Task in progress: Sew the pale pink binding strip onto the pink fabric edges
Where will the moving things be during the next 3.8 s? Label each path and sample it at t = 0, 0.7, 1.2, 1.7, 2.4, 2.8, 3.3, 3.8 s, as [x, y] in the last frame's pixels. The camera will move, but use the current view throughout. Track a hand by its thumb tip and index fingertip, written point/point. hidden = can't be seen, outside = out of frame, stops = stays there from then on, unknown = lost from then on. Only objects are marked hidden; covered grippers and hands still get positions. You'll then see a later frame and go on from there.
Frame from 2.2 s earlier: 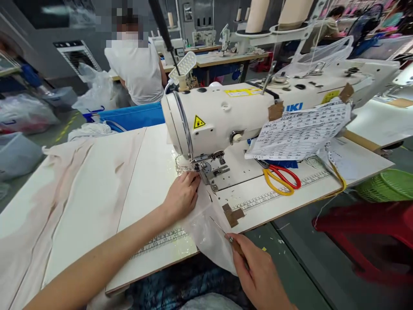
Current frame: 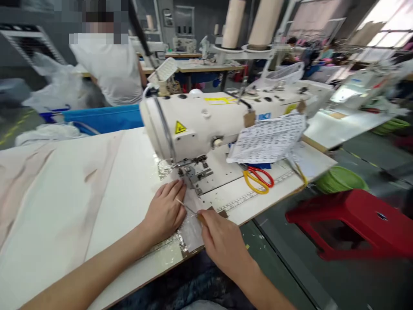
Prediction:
wooden-handled awl: [197, 215] [192, 211] [203, 213] [215, 210] [217, 210] [217, 210] [198, 211] hidden
pale pink fabric piece: [189, 220] [179, 211] [182, 199] [174, 184] [167, 178] [163, 174] [157, 165] [157, 163]
left hand: [182, 202]/[187, 188] [175, 193]/[182, 183] [182, 202]/[186, 189] [182, 202]/[186, 190] [186, 204]/[187, 189] [185, 202]/[186, 187] [181, 195]/[184, 184] [178, 193]/[183, 185]
right hand: [206, 225]/[196, 216] [199, 220]/[190, 213] [207, 219]/[199, 213] [213, 214]/[206, 211] [213, 215]/[207, 212] [212, 214]/[208, 206] [195, 211]/[187, 203] [185, 204]/[180, 196]

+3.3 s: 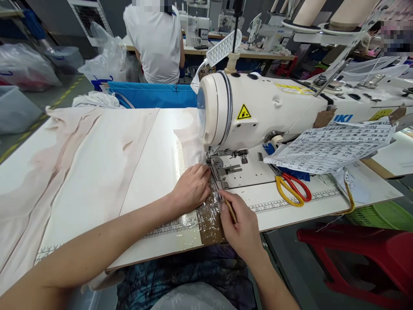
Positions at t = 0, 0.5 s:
right hand: [225, 203]/[217, 193] [214, 194]/[208, 184]

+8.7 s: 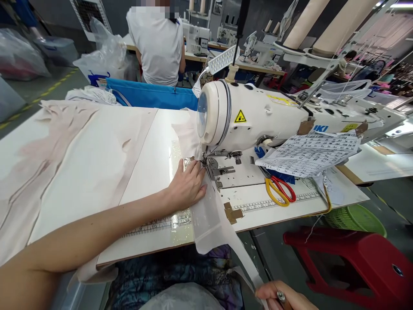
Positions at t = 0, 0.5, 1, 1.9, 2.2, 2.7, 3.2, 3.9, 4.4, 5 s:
wooden-handled awl: hidden hidden [258, 269] [236, 229] [237, 225] [234, 239] [235, 246] [231, 242] [238, 253] [236, 233]
pale pink fabric piece: [210, 220] [209, 218] [208, 201] [209, 186] [211, 189] [213, 197] [212, 203] [212, 201] [213, 201] [208, 206]
left hand: [206, 185]/[205, 169] [208, 191]/[209, 181] [209, 193]/[209, 180] [208, 191]/[209, 180] [205, 184]/[204, 176] [203, 183]/[205, 176] [203, 182]/[205, 172] [205, 188]/[209, 179] [205, 183]/[208, 174] [200, 169]/[202, 171]

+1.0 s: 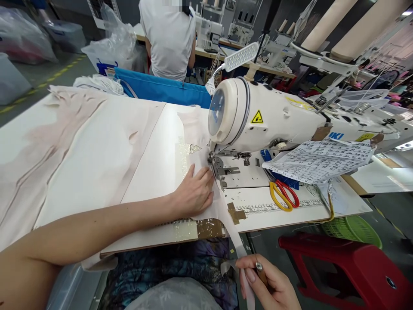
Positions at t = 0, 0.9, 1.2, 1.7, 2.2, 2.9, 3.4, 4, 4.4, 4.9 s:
wooden-handled awl: [261, 270] [240, 229] [241, 226] [237, 239] [237, 246] [234, 242] [241, 254] [243, 234] [224, 193] [220, 184]
pale pink fabric piece: [213, 200] [214, 185] [216, 188] [217, 196] [216, 201] [216, 200] [218, 200] [213, 204] [208, 188] [207, 189]
left hand: [214, 191]/[214, 179] [213, 190]/[214, 178] [210, 182]/[209, 174] [208, 181]/[210, 174] [209, 180]/[211, 170] [211, 186]/[214, 177] [211, 181]/[214, 173] [206, 166]/[207, 168] [214, 168]/[208, 170] [212, 166]/[208, 169]
right hand: [245, 262]/[234, 267] [232, 228]/[221, 226] [230, 228]/[223, 218] [225, 237]/[218, 231] [228, 243]/[219, 242] [226, 237]/[216, 237] [233, 247]/[219, 240] [241, 239]/[225, 226] [226, 201]/[222, 191] [221, 190]/[217, 180]

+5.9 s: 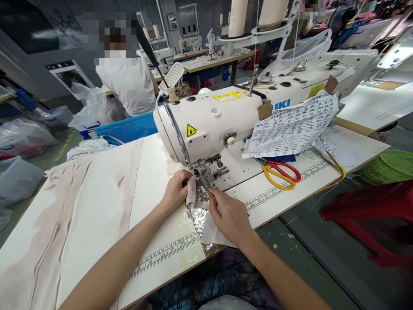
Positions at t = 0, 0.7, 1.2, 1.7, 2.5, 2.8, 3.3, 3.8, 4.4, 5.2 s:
wooden-handled awl: [210, 195] [220, 213] [237, 233] [259, 259] [236, 226] [233, 221] [221, 206] [216, 200] [200, 225] [211, 193]
pale pink fabric piece: [201, 205] [205, 206] [221, 215] [227, 227] [225, 242] [220, 241] [212, 231] [209, 229] [196, 236] [200, 206]
left hand: [194, 180]/[191, 183] [194, 186]/[202, 187] [198, 194]/[204, 186] [196, 195]/[203, 184] [194, 188]/[201, 183] [192, 188]/[202, 183] [191, 188]/[201, 184] [193, 189]/[201, 184] [198, 187]/[201, 184] [192, 178]/[196, 181]
right hand: [212, 199]/[207, 190] [226, 218]/[219, 213] unknown

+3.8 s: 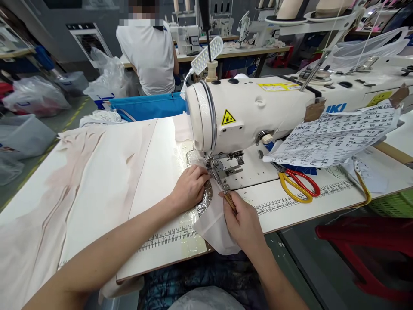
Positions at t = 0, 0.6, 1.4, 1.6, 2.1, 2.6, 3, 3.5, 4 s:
wooden-handled awl: [227, 197] [212, 220] [222, 189] [221, 189] [221, 187] [220, 187] [219, 185] [239, 245] [245, 238]
pale pink fabric piece: [215, 224] [202, 229] [208, 199] [208, 200] [208, 200] [207, 200] [207, 202] [216, 225] [220, 225]
left hand: [204, 180]/[212, 178] [209, 180]/[211, 177] [204, 169]/[207, 174] [205, 169]/[208, 174] [206, 170]/[207, 173] [203, 168]/[205, 172] [199, 171]/[208, 172] [205, 180]/[212, 180] [207, 189]/[215, 178]
right hand: [226, 200]/[219, 197] [213, 221]/[200, 211] [224, 194]/[220, 187] [224, 193]/[220, 186] [222, 192]/[218, 184] [222, 192]/[218, 184] [222, 191]/[218, 183] [244, 245]/[233, 237] [250, 243]/[238, 233]

